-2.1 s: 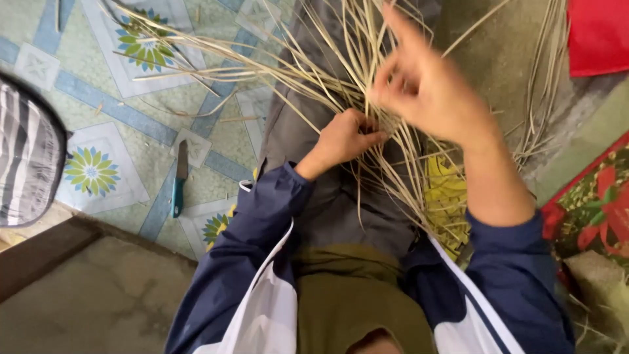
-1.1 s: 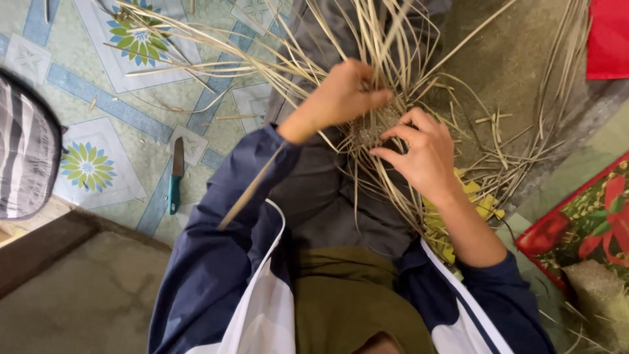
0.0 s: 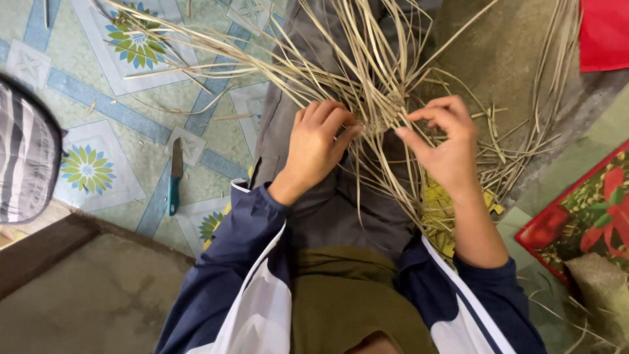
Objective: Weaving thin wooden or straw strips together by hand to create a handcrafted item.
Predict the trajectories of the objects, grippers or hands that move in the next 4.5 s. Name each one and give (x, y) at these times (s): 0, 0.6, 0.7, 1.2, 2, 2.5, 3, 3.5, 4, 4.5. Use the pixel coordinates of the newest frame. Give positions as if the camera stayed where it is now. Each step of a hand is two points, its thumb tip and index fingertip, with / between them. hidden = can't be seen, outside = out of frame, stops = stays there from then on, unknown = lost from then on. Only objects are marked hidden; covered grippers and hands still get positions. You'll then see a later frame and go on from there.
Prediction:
partly woven bundle of straw strips: (377, 116) (371, 115) (372, 114) (372, 115) (381, 104) (377, 104) (369, 115) (369, 113) (370, 111) (373, 109)
left hand: (363, 129)/(350, 125) (360, 141)/(355, 131) (358, 138)/(354, 133) (353, 137)/(351, 134) (376, 117)/(357, 90) (376, 124)/(368, 59) (350, 126)/(352, 54) (332, 124)/(365, 125) (338, 129)/(359, 135) (387, 121)/(376, 119)
right hand: (398, 128)/(409, 118) (387, 129)/(382, 121) (385, 129)/(382, 121) (384, 136)/(385, 127) (412, 105)/(405, 99) (392, 120)/(396, 106) (376, 137)/(387, 104) (380, 124)/(391, 101) stops

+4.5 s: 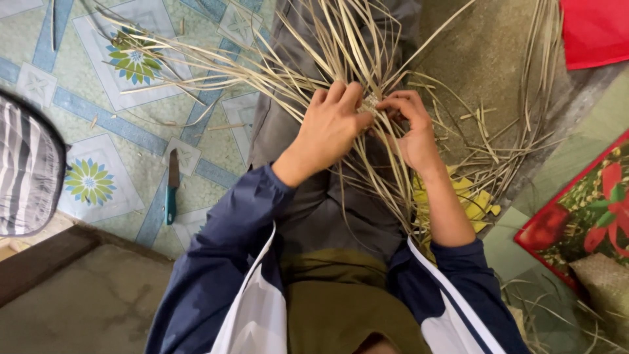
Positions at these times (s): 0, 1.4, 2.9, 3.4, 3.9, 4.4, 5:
left hand: (375, 123)/(364, 121) (348, 91)/(351, 94) (342, 143)/(345, 124) (347, 128)/(347, 122) (349, 145)/(341, 144) (355, 141)/(352, 135) (356, 138)/(351, 129)
right hand: (372, 124)/(378, 107) (366, 141)/(386, 96) (369, 139)/(364, 117) (353, 131)/(361, 115) (374, 15)/(377, 20) (372, 147)/(371, 136) (364, 137)/(370, 132)

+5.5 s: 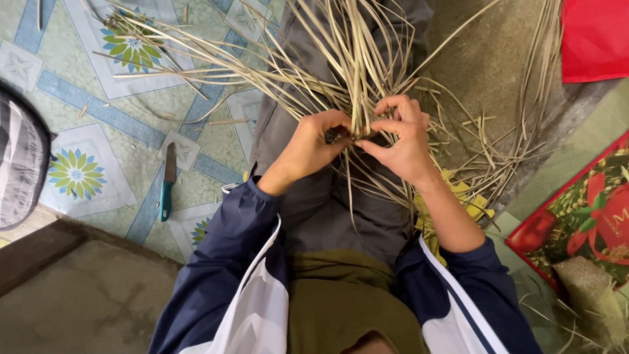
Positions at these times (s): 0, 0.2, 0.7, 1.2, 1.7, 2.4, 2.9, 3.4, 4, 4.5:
partly woven bundle of straw strips: (364, 120) (362, 118) (368, 125) (368, 110) (363, 117) (370, 121) (364, 120) (361, 120) (347, 111) (354, 105)
left hand: (352, 143)/(354, 133) (352, 138)/(353, 130) (352, 146)/(351, 128) (333, 69)/(339, 85) unknown
right hand: (359, 141)/(373, 134) (355, 138)/(367, 131) (421, 163)/(428, 149) (404, 218)/(402, 217) (393, 225)/(388, 220) (443, 261)/(421, 237) (360, 184)/(380, 133) (349, 188)/(354, 160) (428, 108)/(417, 108) (360, 132)/(350, 139)

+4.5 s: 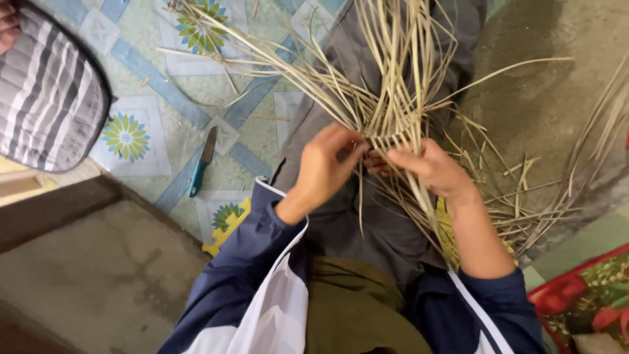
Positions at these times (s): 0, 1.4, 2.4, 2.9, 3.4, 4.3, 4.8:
partly woven bundle of straw strips: (391, 128) (372, 128) (368, 125) (370, 122) (379, 120) (384, 120) (391, 125)
left hand: (369, 149)/(364, 144) (378, 152)/(376, 160) (378, 161)/(377, 159) (380, 171)/(375, 167) (354, 147)/(347, 143) (351, 134)/(353, 127) (363, 132)/(368, 126)
right hand: (391, 155)/(378, 159) (387, 150)/(391, 149) (398, 133)/(385, 142) (372, 147)/(373, 158) (364, 159)/(362, 156) (367, 143)/(364, 151) (371, 149)/(361, 157)

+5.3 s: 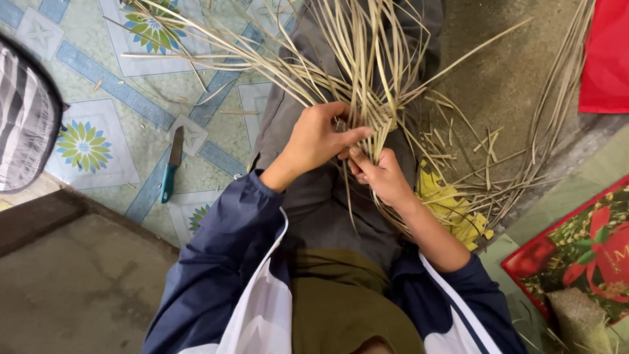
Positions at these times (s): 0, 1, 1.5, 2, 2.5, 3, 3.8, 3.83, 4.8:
partly woven bundle of straw strips: (374, 122) (374, 123) (389, 131) (388, 125) (393, 123) (398, 123) (389, 126) (389, 126) (387, 137)
left hand: (366, 135)/(351, 127) (390, 121)/(376, 98) (407, 136)/(408, 102) (400, 131)/(402, 106) (410, 143)/(410, 106) (410, 141)/(415, 99) (403, 142)/(408, 99) (401, 140)/(407, 100) (396, 137)/(396, 116)
right hand: (351, 146)/(348, 166) (337, 155)/(335, 174) (339, 160)/(337, 180) (386, 193)/(389, 189) (412, 126)/(420, 111) (408, 137)/(409, 129) (397, 133)/(398, 127) (398, 132)/(399, 127) unknown

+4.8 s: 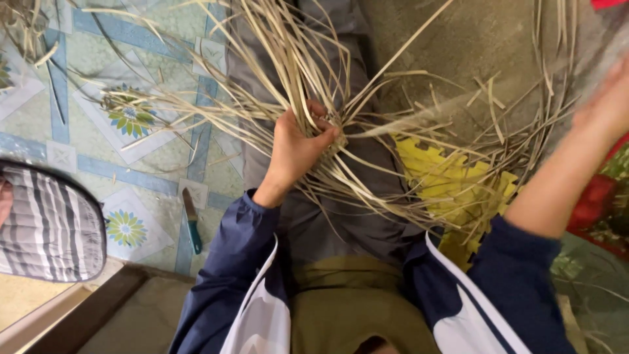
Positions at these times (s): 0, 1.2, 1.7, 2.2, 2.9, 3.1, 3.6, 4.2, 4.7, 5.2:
partly woven bundle of straw strips: (326, 138) (324, 134) (326, 133) (322, 127) (331, 125) (339, 119) (332, 119) (333, 116) (340, 113) (343, 109)
left hand: (335, 134)/(325, 115) (329, 125)/(321, 115) (279, 115)/(249, 88) (281, 155)/(278, 150) (287, 122)/(296, 116) (300, 112)/(310, 108) (298, 109)/(303, 107) (298, 110)/(305, 108) (293, 128)/(293, 125) (319, 129)/(323, 133)

